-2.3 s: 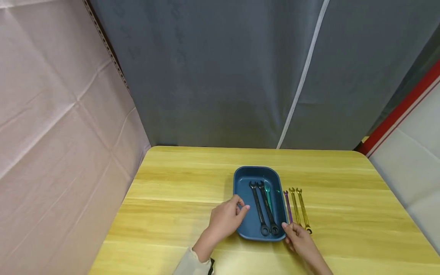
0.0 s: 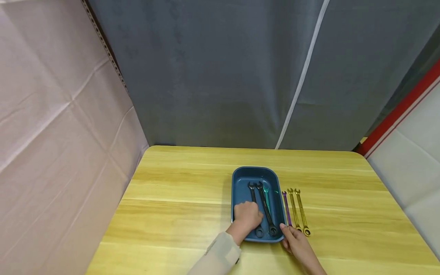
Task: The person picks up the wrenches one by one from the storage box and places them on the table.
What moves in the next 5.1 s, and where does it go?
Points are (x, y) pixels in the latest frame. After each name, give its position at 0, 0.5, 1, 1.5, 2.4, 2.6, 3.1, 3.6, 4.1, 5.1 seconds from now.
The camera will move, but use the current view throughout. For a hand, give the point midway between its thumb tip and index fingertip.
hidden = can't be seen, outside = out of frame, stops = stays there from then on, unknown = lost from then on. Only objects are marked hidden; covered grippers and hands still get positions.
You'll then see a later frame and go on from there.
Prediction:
black combination wrench: (255, 209) (255, 209) (257, 207) (260, 205) (256, 192) (247, 190) (228, 191) (221, 199) (223, 204) (223, 203)
left hand: (257, 218) (257, 217) (258, 216) (259, 212) (253, 202) (246, 200) (225, 200) (217, 206) (220, 211) (220, 210)

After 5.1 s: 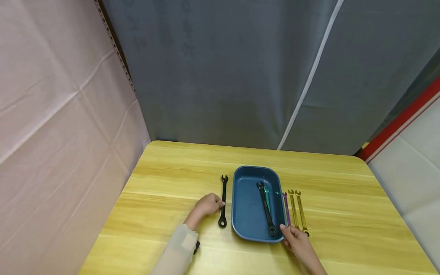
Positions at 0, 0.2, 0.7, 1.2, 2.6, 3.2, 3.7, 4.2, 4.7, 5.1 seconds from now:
left hand: (220, 208) (220, 207) (220, 206) (219, 207) (246, 194) (266, 200) (262, 206) (266, 212) stops

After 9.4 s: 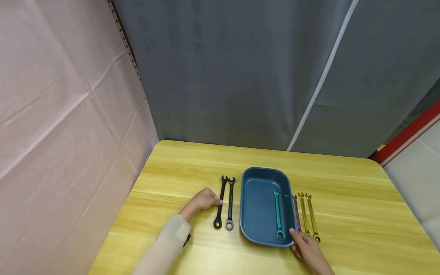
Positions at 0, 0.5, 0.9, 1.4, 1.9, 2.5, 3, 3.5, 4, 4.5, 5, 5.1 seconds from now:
left hand: (219, 207) (218, 206) (218, 206) (220, 203) (235, 197) (262, 199) (283, 211) (279, 213) (278, 216) (279, 220) stops

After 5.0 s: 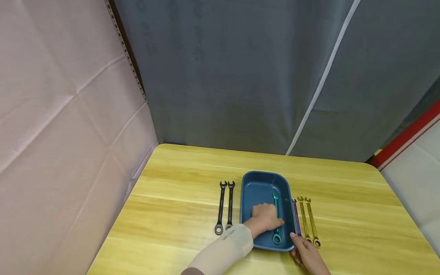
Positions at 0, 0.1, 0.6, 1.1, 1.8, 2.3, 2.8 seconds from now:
green combination wrench: (277, 218) (277, 217) (276, 216) (278, 215) (276, 208) (261, 197) (240, 193)
left hand: (279, 224) (280, 224) (278, 221) (277, 218) (274, 211) (258, 201) (238, 197)

